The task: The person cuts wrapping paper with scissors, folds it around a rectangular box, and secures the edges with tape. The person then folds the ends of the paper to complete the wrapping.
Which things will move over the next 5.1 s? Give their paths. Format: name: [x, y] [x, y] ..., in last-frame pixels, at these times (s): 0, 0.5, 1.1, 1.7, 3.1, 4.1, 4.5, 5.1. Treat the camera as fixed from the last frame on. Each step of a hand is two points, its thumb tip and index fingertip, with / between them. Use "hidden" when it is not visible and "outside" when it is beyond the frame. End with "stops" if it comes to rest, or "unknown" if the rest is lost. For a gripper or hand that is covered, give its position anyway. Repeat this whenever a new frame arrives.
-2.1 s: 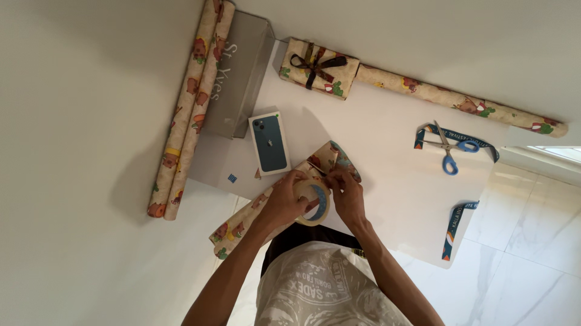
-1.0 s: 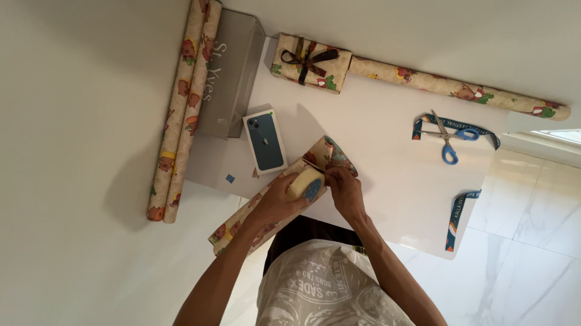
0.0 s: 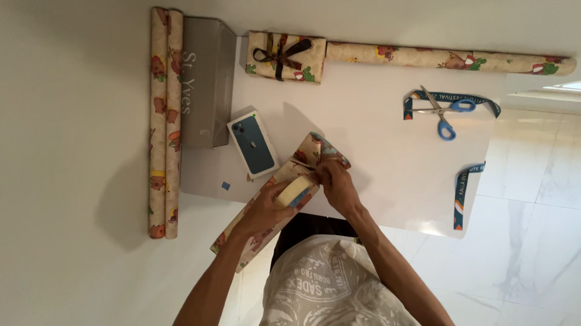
left hand: [298, 211]/[299, 187] [298, 211]/[300, 188] [298, 209]/[301, 189] [298, 210]/[302, 189] [298, 210]/[299, 188] [298, 209]/[301, 191] [302, 195]/[300, 180] [302, 192]/[292, 182]
right hand: [323, 172]/[321, 169] [323, 177]/[319, 174] [321, 174]/[328, 173] [319, 177]/[324, 174] [333, 182]/[323, 171] [314, 185]/[314, 168] [313, 185]/[313, 168] [312, 180]/[311, 165]

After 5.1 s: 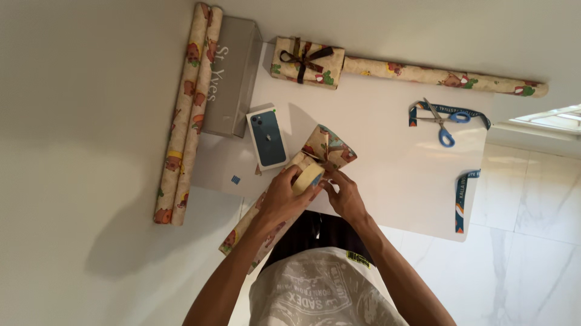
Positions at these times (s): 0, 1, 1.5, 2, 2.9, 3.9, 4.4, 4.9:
roll of clear tape: [308, 178] [302, 183] [300, 187] [301, 190] hidden hidden hidden hidden
blue-handled scissors: [441, 121] [441, 121] [441, 121] [441, 121] [441, 121] [441, 122] [392, 156] [374, 165]
left hand: [316, 186]/[305, 179] [307, 193]/[300, 183] [312, 196]/[296, 188] [309, 200]/[312, 176] [315, 192]/[308, 182] [323, 189]/[319, 173] [326, 189]/[321, 174] [322, 192]/[318, 180]
right hand: [323, 181]/[322, 166] [327, 182]/[318, 167] [323, 183]/[316, 168] [323, 183]/[315, 168] [334, 186]/[333, 170] [414, 151]/[416, 138] [374, 178]/[372, 167] [371, 178]/[381, 165]

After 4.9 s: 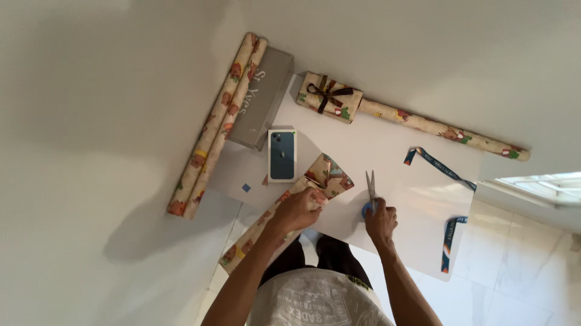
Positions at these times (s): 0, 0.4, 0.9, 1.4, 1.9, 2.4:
long box partly wrapped in patterned paper: [284, 214] [294, 219] [289, 220] [292, 216] [294, 217] [295, 221]
blue-handled scissors: [372, 197] [362, 208] [350, 239] [336, 243] [338, 232] [334, 238]
left hand: [321, 212]/[319, 201] [311, 214]/[310, 195] [309, 210]/[307, 194] [310, 202]/[309, 187] [313, 218]/[313, 202] [313, 220]/[313, 208]
right hand: [368, 210]/[379, 200] [362, 221]/[373, 210] [364, 245]/[350, 242] [346, 248]/[334, 248] [342, 236]/[329, 236] [338, 250]/[327, 246]

